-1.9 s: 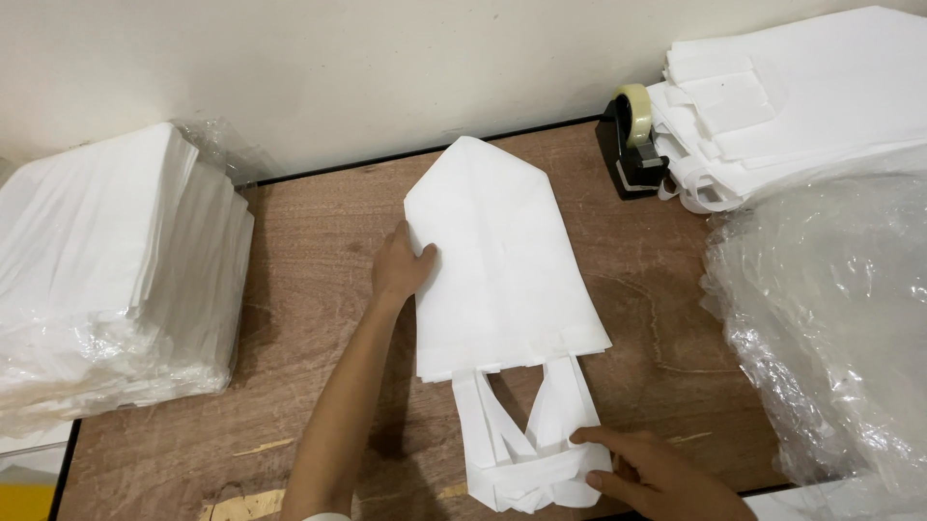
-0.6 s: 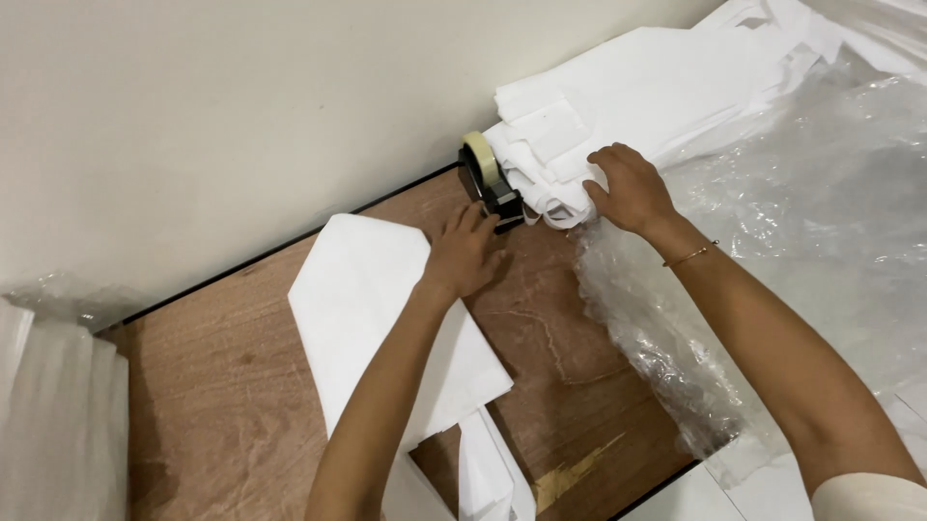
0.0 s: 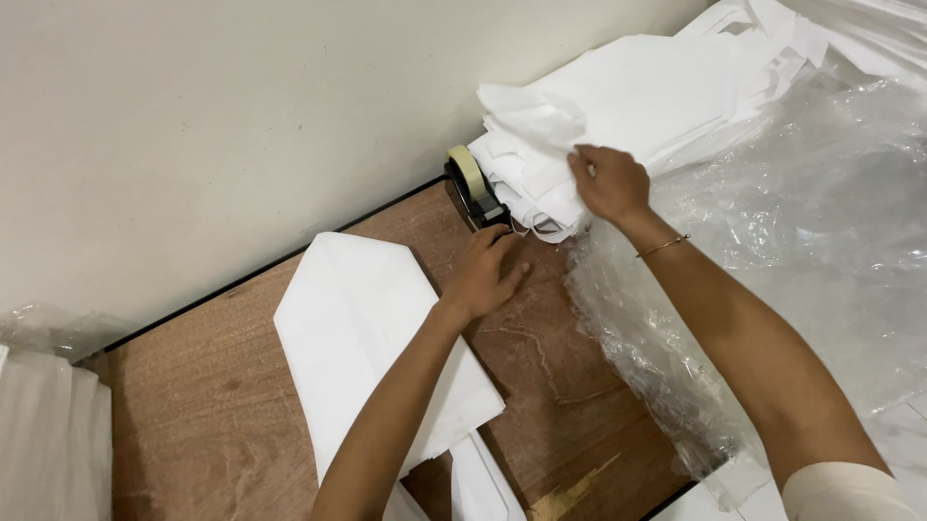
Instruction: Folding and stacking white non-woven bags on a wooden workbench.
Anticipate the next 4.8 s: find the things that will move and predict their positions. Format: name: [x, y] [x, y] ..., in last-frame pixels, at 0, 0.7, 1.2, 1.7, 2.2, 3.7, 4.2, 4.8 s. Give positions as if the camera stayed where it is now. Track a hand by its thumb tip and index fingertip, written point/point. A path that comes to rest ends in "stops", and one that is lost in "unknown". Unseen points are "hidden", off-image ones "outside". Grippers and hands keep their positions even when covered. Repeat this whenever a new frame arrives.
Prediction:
white non-woven bag: [611, 104] [549, 140] [379, 243] [357, 335] [383, 358] [374, 367] [376, 366] [380, 361]
left hand: [528, 264]/[522, 237] [424, 208]/[489, 216] [255, 263]/[235, 217] [293, 364]/[266, 332] [317, 374]/[280, 343] [327, 386]/[286, 366] [293, 384]/[279, 373] [363, 341]/[338, 306]
right hand: [571, 156]/[574, 151] [524, 270]/[535, 253] [444, 391]/[449, 386] [474, 440]/[457, 391] [489, 510]/[472, 464] [450, 418]/[458, 368] [428, 366]/[445, 319] [419, 485]/[405, 421]

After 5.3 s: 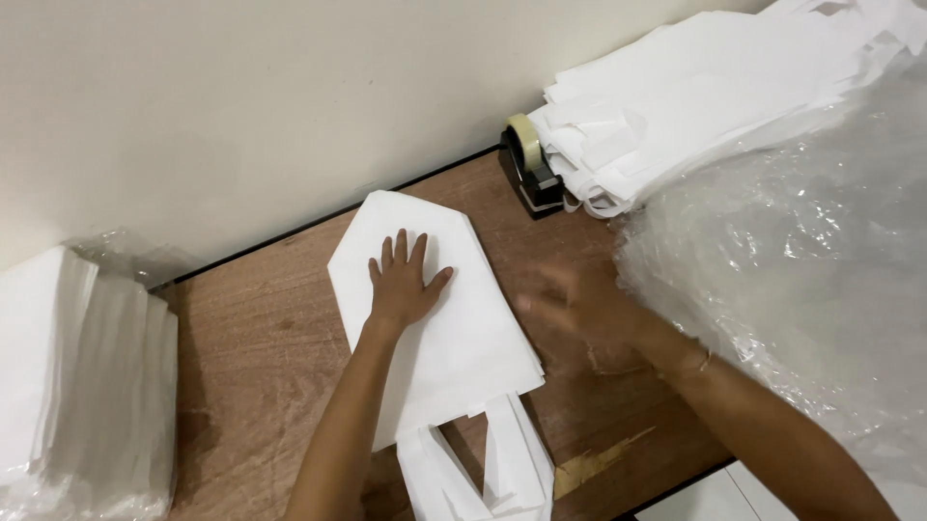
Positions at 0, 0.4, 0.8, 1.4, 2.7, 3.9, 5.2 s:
white non-woven bag: [678, 90] [678, 90] [679, 83] [610, 68] [393, 226] [409, 324] [406, 303]
left hand: [453, 266]/[425, 238] [576, 248]/[562, 206] [584, 241]/[575, 201] [636, 207]/[582, 144] [331, 221]/[332, 195] [325, 292]/[313, 287] [316, 313]/[313, 301]
right hand: [522, 303]/[513, 270] [618, 172]/[628, 142] [607, 166]/[605, 141] [678, 40]/[661, 38] [499, 492]/[483, 430] [493, 269]/[497, 244] [508, 231]/[498, 225]

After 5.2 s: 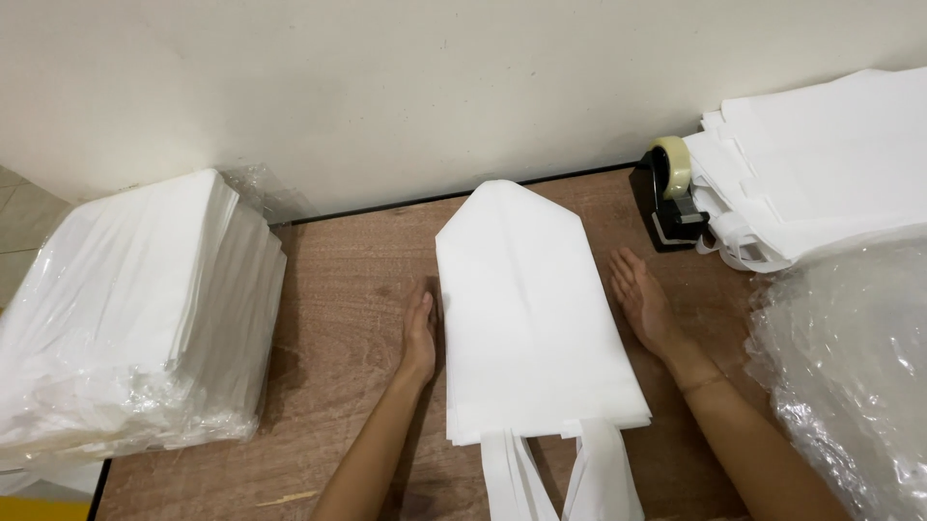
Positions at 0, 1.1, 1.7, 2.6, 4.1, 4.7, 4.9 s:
white non-woven bag: [840, 152] [840, 152] [868, 146] [713, 279] [531, 318] stops
left hand: [426, 289]/[419, 275] [501, 264]/[469, 239] [710, 251]/[697, 228] [554, 211]/[650, 205] [464, 305]/[440, 279] [482, 287]/[459, 256] [529, 271]/[511, 240]
right hand: [639, 257]/[621, 246] [696, 226]/[699, 213] [787, 219]/[779, 203] [921, 377]/[925, 377] outside/[598, 508] [591, 403]/[599, 360] [526, 381]/[533, 334]

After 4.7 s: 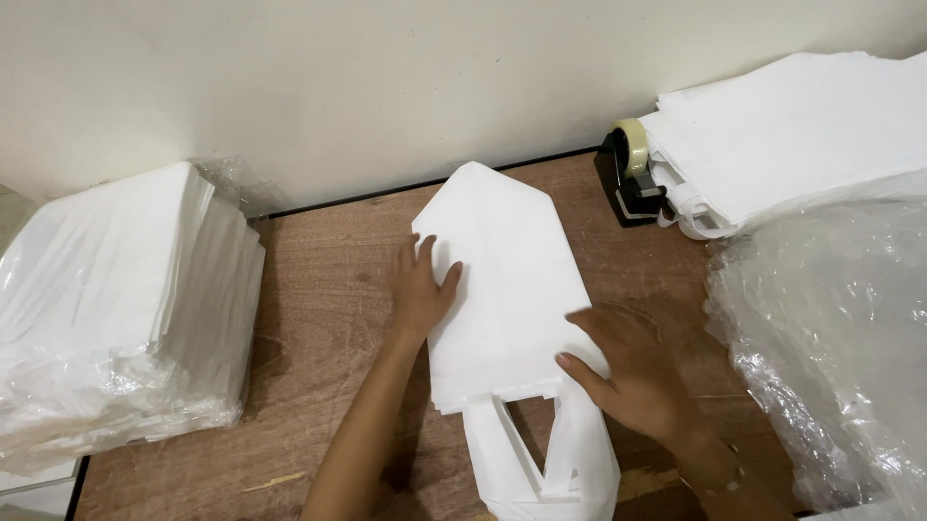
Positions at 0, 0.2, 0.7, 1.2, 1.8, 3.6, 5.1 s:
white non-woven bag: [782, 133] [782, 133] [782, 133] [782, 133] [782, 133] [494, 258] [503, 306]
left hand: [458, 265]/[434, 237] [502, 247]/[484, 220] [513, 246]/[493, 221] [513, 252]/[501, 220] [667, 278]/[669, 253] [411, 226]/[383, 190] [504, 237]/[487, 203]
right hand: [563, 359]/[569, 320] [502, 346]/[507, 304] [501, 381]/[499, 335] [632, 456]/[585, 392] [705, 230]/[707, 204] unknown

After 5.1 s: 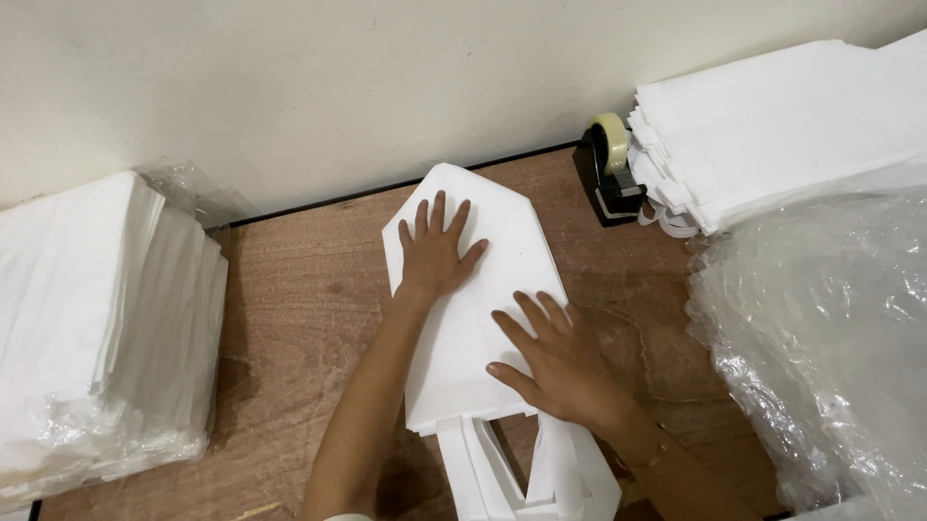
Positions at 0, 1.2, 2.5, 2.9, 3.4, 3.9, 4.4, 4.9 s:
white non-woven bag: [760, 127] [760, 127] [665, 261] [552, 192] [486, 304] [489, 297] [488, 290] [485, 300]
left hand: [480, 241]/[461, 205] [561, 220]/[552, 183] [557, 153]/[591, 166] [456, 143]/[436, 115] [401, 264]/[381, 241] [405, 256]/[388, 234] [430, 249]/[401, 223] [491, 268]/[466, 230]
right hand: [497, 370]/[501, 321] [689, 216]/[703, 193] [871, 280]/[830, 235] [791, 362]/[698, 286] [569, 497]/[567, 436] [572, 502]/[579, 437] [583, 452]/[589, 403] [490, 391]/[482, 343]

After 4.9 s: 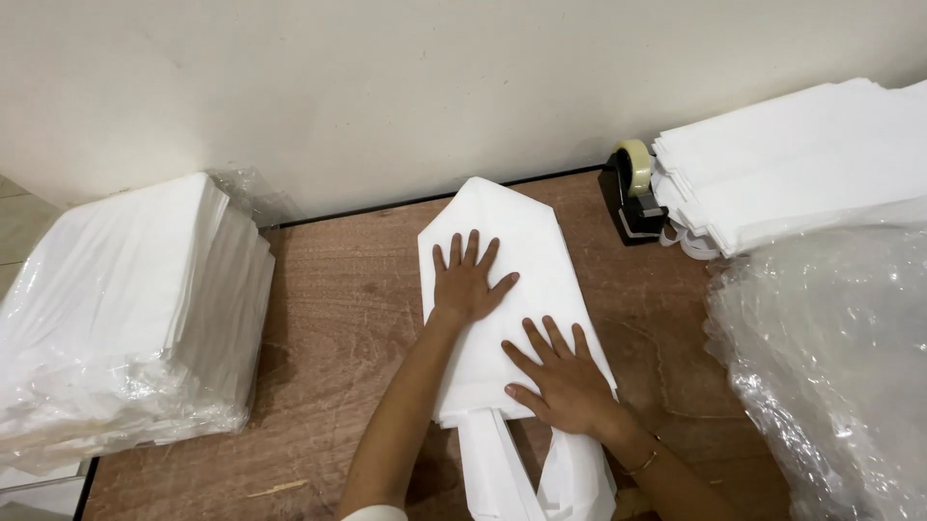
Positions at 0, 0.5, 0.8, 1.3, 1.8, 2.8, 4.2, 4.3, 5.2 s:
white non-woven bag: [782, 159] [782, 159] [782, 159] [782, 159] [782, 159] [782, 159] [769, 177] [756, 186] [515, 234]
left hand: [516, 276]/[495, 241] [517, 275]/[494, 240] [543, 278]/[520, 240] [576, 260]/[552, 220] [546, 284]/[532, 247] [583, 280]/[575, 234] [725, 248]/[724, 208] [692, 218]/[678, 187] [445, 204]/[421, 173]
right hand: [510, 390]/[505, 345] [507, 415]/[501, 366] [506, 412]/[500, 366] [505, 413]/[501, 367] [507, 415]/[501, 366] [690, 315]/[674, 306] [806, 194]/[798, 193] [816, 198]/[805, 190] [660, 419]/[617, 335]

